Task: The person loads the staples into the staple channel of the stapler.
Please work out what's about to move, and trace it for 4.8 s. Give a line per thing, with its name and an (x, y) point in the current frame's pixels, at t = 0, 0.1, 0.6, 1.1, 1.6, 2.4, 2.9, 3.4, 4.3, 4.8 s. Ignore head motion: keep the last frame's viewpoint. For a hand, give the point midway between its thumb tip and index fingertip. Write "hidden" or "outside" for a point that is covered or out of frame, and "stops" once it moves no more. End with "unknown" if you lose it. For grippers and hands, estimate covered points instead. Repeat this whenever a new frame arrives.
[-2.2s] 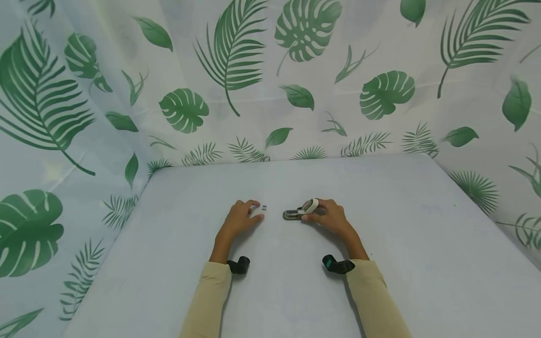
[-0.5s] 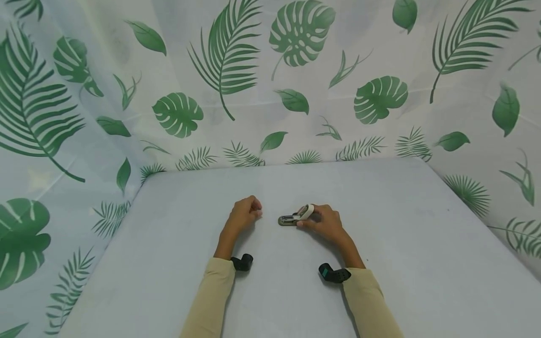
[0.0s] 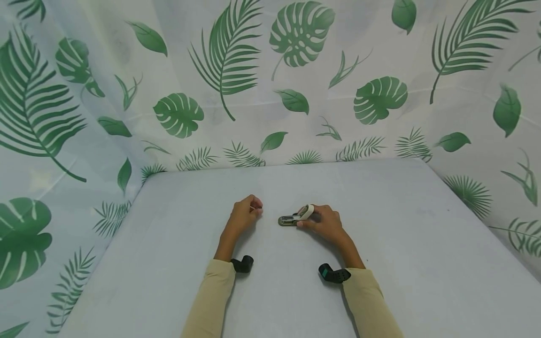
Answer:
strip of staples: (255, 208) (255, 208) (258, 206) (257, 207) (260, 210) (278, 211) (288, 215) stops
left hand: (271, 208) (272, 207) (273, 205) (274, 206) (274, 208) (293, 211) (299, 212) stops

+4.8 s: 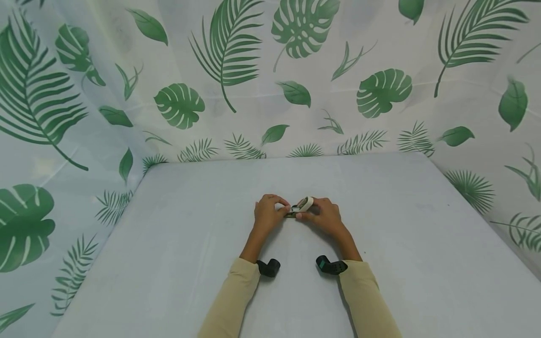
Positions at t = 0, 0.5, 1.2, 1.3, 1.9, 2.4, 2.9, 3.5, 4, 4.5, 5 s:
right hand: (308, 211) (308, 210) (308, 211) (308, 211) (307, 211) (309, 211) (311, 205) (308, 203) (303, 201) (301, 202) (298, 204)

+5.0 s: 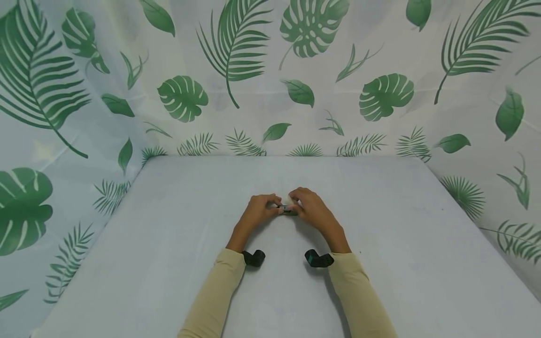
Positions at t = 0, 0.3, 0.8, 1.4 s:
left hand: (292, 207) (291, 208) (292, 198) (290, 196)

